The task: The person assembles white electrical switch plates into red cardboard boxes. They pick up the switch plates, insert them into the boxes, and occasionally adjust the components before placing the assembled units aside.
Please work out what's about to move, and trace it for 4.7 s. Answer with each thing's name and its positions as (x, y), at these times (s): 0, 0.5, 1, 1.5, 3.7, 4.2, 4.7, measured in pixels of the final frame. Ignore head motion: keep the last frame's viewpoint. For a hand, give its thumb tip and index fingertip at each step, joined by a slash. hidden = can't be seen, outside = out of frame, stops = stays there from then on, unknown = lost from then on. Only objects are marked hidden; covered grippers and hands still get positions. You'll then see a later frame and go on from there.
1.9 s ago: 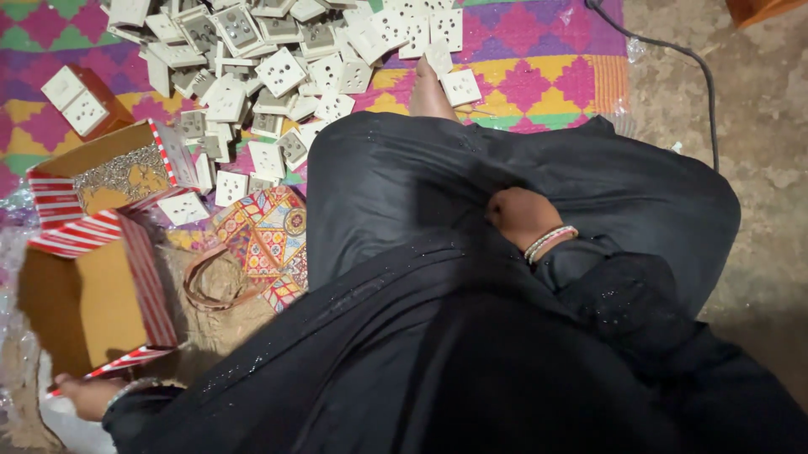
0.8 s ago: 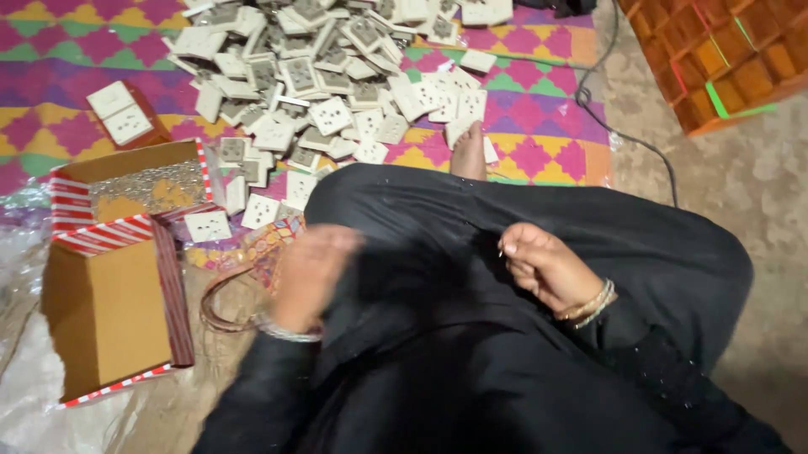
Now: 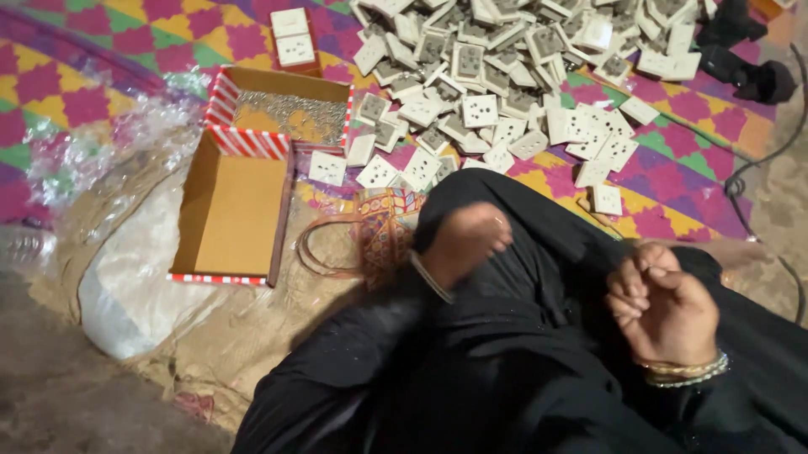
small bunch of screws: (596, 275) (626, 264) (655, 255) (639, 234) hidden hidden hidden
white socket plate: (606, 199) (606, 199) (606, 199) (606, 199) (606, 199) (606, 199) (635, 196)
left hand: (500, 220)/(507, 226) (493, 170)/(483, 168) (471, 189)/(472, 183) (519, 184)/(513, 183) (342, 81)/(341, 83) (569, 218)/(565, 217) (587, 234)/(591, 210)
right hand: (659, 272)/(649, 274) (680, 269)/(668, 261) (708, 240)/(670, 229) (721, 234)/(650, 202) (542, 270)/(546, 259) (560, 259)/(552, 253) (658, 277)/(720, 282)

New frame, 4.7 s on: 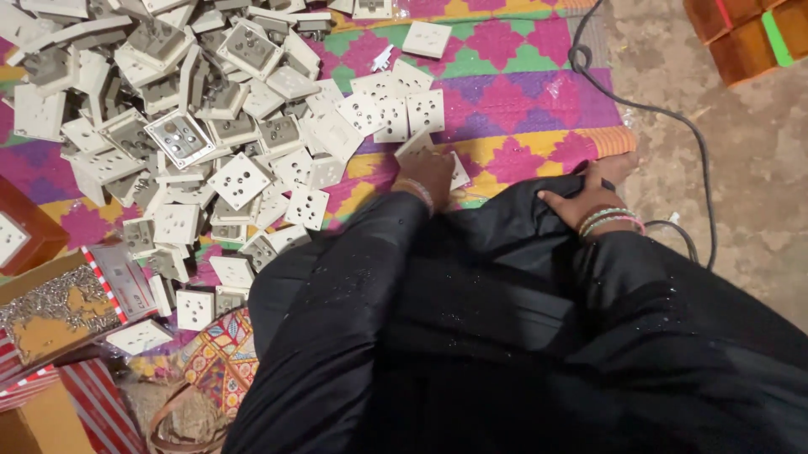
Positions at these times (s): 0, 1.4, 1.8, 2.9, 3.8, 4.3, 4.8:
red two-hole cover panel: hidden hidden hidden hidden (499, 202) (536, 233) (504, 203)
orange wooden box base: hidden hidden hidden hidden (499, 209) (535, 242) (503, 211)
left hand: (457, 193)/(447, 164) (412, 180)/(419, 151) (421, 186)/(415, 167) (480, 187)/(472, 180) outside (69, 107)/(61, 69) (462, 162)/(470, 152)
right hand: (542, 196)/(598, 160) outside outside (770, 184)/(758, 169) (567, 217)/(560, 190) (623, 203)/(617, 163) (596, 179)/(590, 152)

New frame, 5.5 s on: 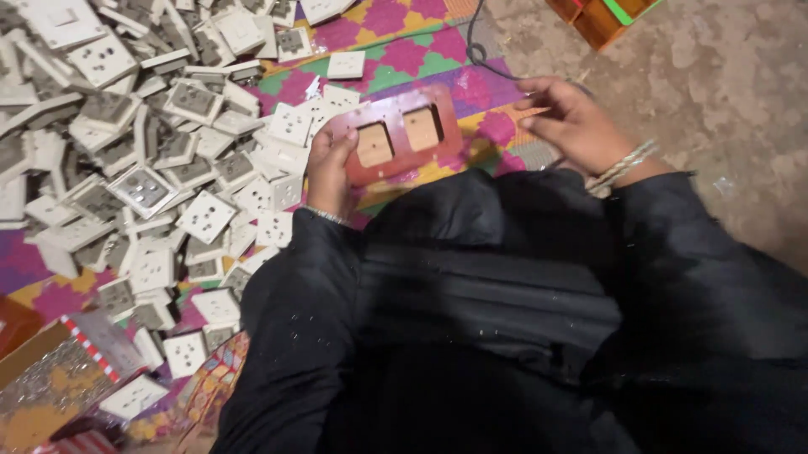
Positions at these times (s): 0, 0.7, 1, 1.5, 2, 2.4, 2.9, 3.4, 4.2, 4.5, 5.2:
red two-hole cover panel: (396, 135) (422, 146) (438, 150) (448, 140) (438, 150) (444, 151) (450, 152) (438, 168) (438, 171) (431, 169) (438, 171)
orange wooden box base: (399, 145) (422, 153) (439, 156) (441, 167) (436, 160) (442, 121) (446, 124) (435, 176) (433, 179) (428, 178) (434, 175)
white switch plate: hidden hidden hidden hidden hidden hidden hidden hidden hidden (231, 146) (367, 145)
left hand: (354, 133)/(352, 121) (379, 140)/(368, 114) (407, 139)/(412, 128) (389, 124)/(411, 133) (401, 147)/(400, 124) (398, 153)/(394, 114) (402, 162)/(399, 120) (415, 161)/(421, 152) (277, 138)/(275, 137) (279, 127)/(268, 124) (368, 145)/(377, 136)
right hand: (529, 126)/(522, 91) (492, 191)/(490, 100) (467, 184)/(462, 109) (467, 185)/(471, 132) (467, 184)/(475, 110) (496, 142)/(491, 120) (498, 142)/(496, 107) (455, 206)/(449, 127) (452, 207)/(457, 139) (448, 204)/(450, 136) (458, 201)/(457, 136)

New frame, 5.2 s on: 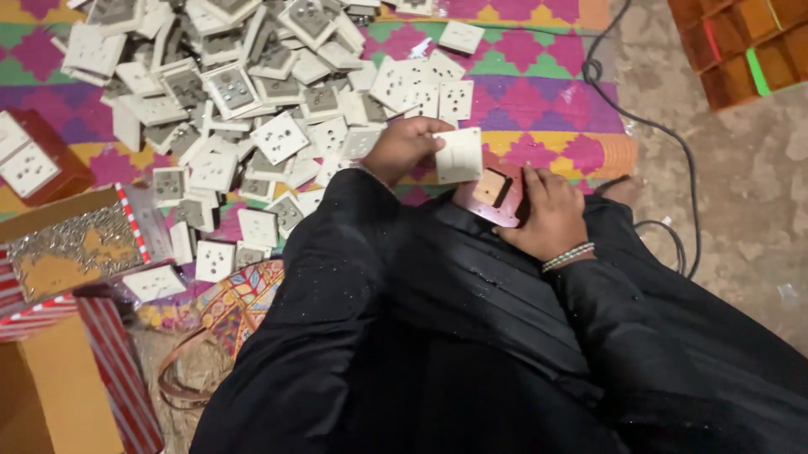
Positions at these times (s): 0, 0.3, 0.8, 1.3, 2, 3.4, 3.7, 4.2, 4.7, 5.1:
red two-hole cover panel: (495, 193) (501, 190) (502, 190) (503, 191) (501, 191) (501, 207) (521, 175) (578, 147) (583, 149) (584, 151)
orange wooden box base: (490, 195) (497, 193) (498, 192) (500, 191) (498, 191) (493, 217) (510, 184) (555, 151) (560, 154) (563, 158)
white switch plate: (458, 155) (415, 181) (414, 168) stops
white socket plate: hidden hidden hidden (424, 110) (442, 132) (484, 195) (508, 165) (568, 137) stops
left hand: (438, 142)/(450, 135) (408, 161)/(411, 159) (388, 104)/(362, 90) (406, 95)/(404, 94) (430, 110)/(436, 102) (487, 194)/(500, 168) (465, 178)/(461, 145) (432, 169)/(428, 156) (379, 177)/(375, 164) (377, 169)/(373, 166)
right hand: (503, 229)/(528, 166) (504, 232)/(534, 166) (506, 229)/(534, 167) (506, 228)/(534, 168) (505, 228)/(532, 166) (493, 233)/(519, 160) (515, 202)/(548, 140) (559, 177)/(604, 124) (569, 190)/(605, 131) (578, 197)/(619, 139)

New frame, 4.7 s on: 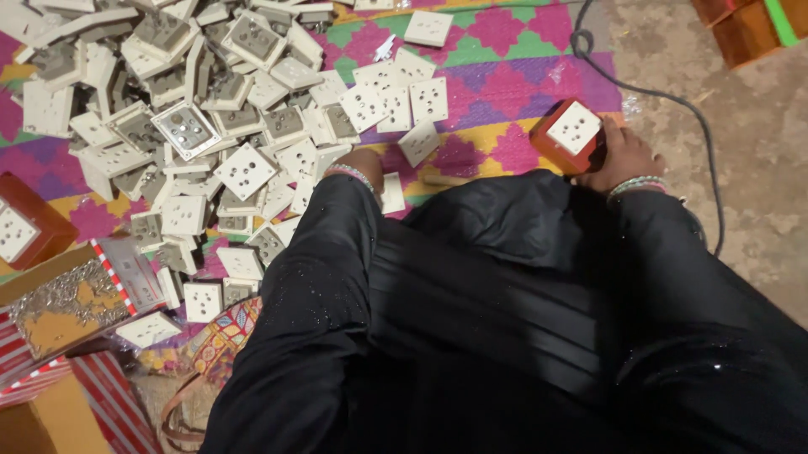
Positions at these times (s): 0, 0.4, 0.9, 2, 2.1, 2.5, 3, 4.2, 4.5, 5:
red two-hole cover panel: (585, 139) (586, 142) (588, 144) (588, 142) (588, 139) (553, 136) (491, 159) (460, 195) (453, 194) (449, 190)
orange wooden box base: (559, 148) (564, 152) (565, 156) (565, 160) (563, 157) (567, 161) (574, 167) stops
white switch plate: (391, 193) (391, 193) (391, 193) (421, 167) (427, 160) (440, 150) (436, 148) (457, 240) (448, 235) (469, 236)
white socket plate: (574, 129) (573, 128) (574, 129) (570, 125) (568, 122) (532, 116) (469, 147) (443, 191) (438, 193) (430, 186)
left hand: (370, 190)/(365, 175) (369, 179)/(366, 175) (372, 180)/(367, 175) (400, 162)/(402, 153) (404, 154)/(409, 148) (410, 140)/(426, 125) (420, 147)/(431, 130) (444, 181)/(452, 152) (433, 211)/(441, 159) (455, 206)/(439, 153)
right hand: (573, 185)/(609, 116) (583, 192)/(624, 124) (595, 166)/(638, 131) (634, 143)/(630, 140) (636, 139)/(630, 137) (610, 135)/(608, 132) (539, 151)/(532, 149) (508, 167)/(498, 164) (487, 198)/(501, 147) (477, 226)/(486, 160)

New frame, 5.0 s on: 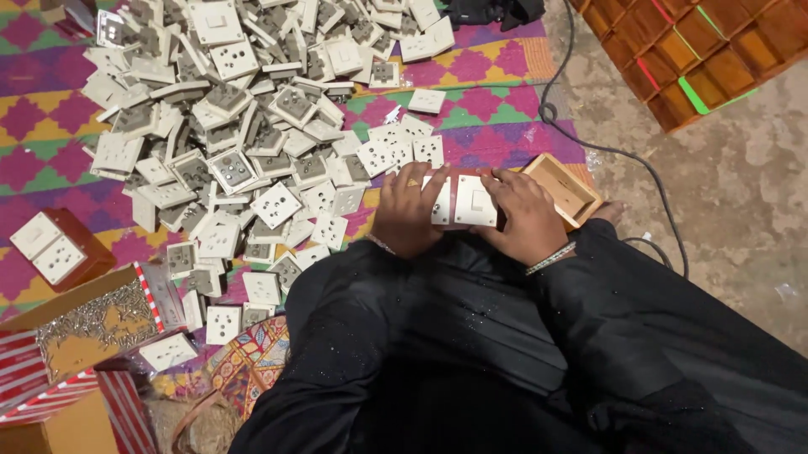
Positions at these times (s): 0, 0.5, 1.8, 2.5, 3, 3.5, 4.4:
red two-hole cover panel: (453, 202) (450, 209) (640, 166) (664, 152) (655, 158) (635, 170) (507, 293)
orange wooden box base: (563, 189) (563, 189) (563, 189) (507, 142) (71, 310) (195, 332) (148, 350)
white switch plate: (476, 201) (471, 210) (653, 189) (675, 176) hidden hidden (526, 304)
white socket plate: (437, 199) (436, 205) (639, 142) (659, 125) (658, 142) (592, 195) (485, 282)
left hand: (458, 217)/(444, 169) (444, 225)/(447, 173) (455, 178)/(455, 173) (483, 169)/(480, 165) (138, 289)/(120, 288) (233, 324)/(224, 326) (470, 285)/(461, 253)
right hand: (478, 234)/(483, 176) (472, 246)/(473, 178) (617, 206)/(688, 154) (632, 190)/(709, 139) (589, 158)/(615, 127) (455, 13)/(451, 25) (519, 335)/(515, 261)

